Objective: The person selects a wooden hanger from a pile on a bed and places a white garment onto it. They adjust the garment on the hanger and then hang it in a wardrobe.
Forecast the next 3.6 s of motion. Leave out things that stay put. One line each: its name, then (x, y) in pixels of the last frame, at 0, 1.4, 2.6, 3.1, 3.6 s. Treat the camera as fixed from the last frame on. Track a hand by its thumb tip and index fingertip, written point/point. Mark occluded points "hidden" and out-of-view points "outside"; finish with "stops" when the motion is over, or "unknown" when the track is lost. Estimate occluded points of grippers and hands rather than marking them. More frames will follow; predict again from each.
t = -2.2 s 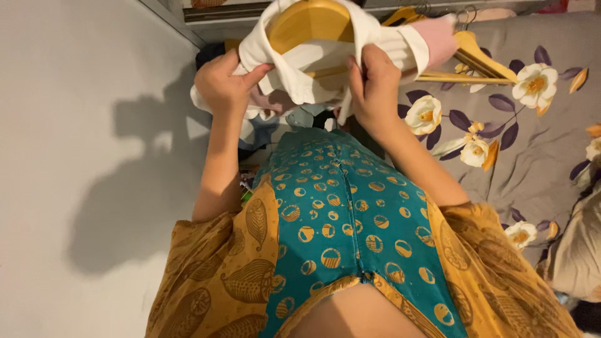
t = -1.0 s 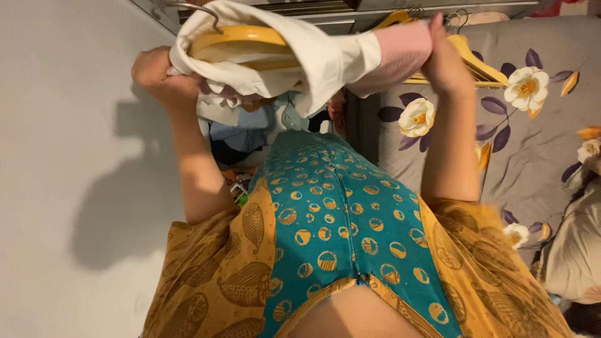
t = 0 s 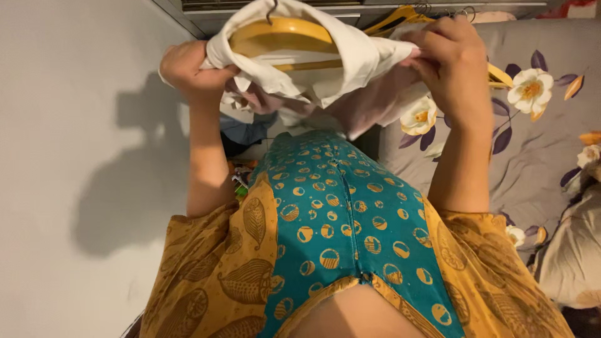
white and pink collared shirt: (315, 84) (336, 81) (330, 62) (334, 69) (333, 70)
wooden hanger: (282, 39) (350, 24) (329, 54) hidden hidden
left hand: (254, 56)/(214, 63) (328, 71)/(298, 37) (323, 85)/(308, 67) (328, 64)/(324, 44) (329, 21)/(337, 11)
right hand: (402, 69)/(417, 47) (382, 49)/(395, 40) (390, 19)/(404, 8) (379, 13)/(393, 8) (358, 28)/(366, 14)

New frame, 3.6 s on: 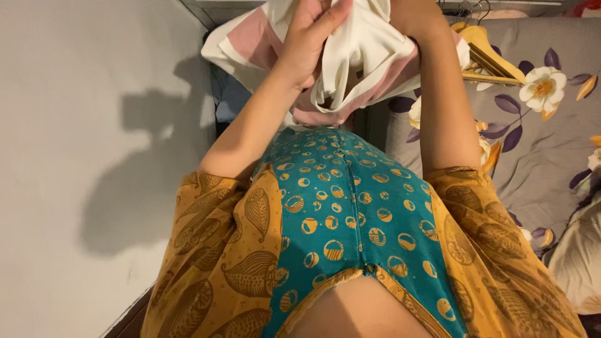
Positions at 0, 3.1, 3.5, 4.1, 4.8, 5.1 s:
white and pink collared shirt: (343, 58) (340, 66) (341, 71) (344, 72) (342, 77) (340, 78)
right hand: (371, 16)/(381, 1) (351, 74)/(335, 54) (382, 33)/(349, 24) (379, 30)/(348, 25) (369, 62)/(362, 35) (363, 63)/(350, 41)

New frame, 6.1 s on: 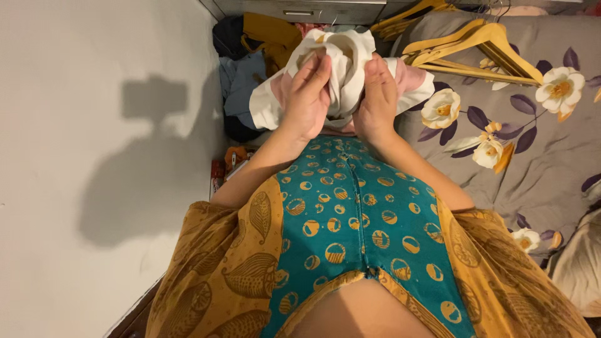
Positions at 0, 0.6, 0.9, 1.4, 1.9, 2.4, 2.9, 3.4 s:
white and pink collared shirt: (340, 83) (337, 87) (338, 87) (339, 87) (334, 79) (333, 84) (327, 89) (321, 96)
wooden hanger: (320, 38) (319, 42) (319, 45) (320, 48) (323, 37) (330, 43) (324, 50) (332, 56)
left hand: (322, 61)/(334, 52) (336, 75)/(339, 65) (337, 78)/(341, 69) (336, 81)/(341, 74) (341, 76)/(338, 68) (335, 84)/(332, 76) (336, 83)/(332, 74) (338, 88)/(338, 82)
right hand: (373, 64)/(357, 55) (357, 77)/(353, 74) (355, 79)/(350, 76) (346, 87)/(344, 83) (347, 77)/(346, 76) (341, 87)/(345, 94) (343, 85)/(361, 66) (347, 95)/(339, 74)

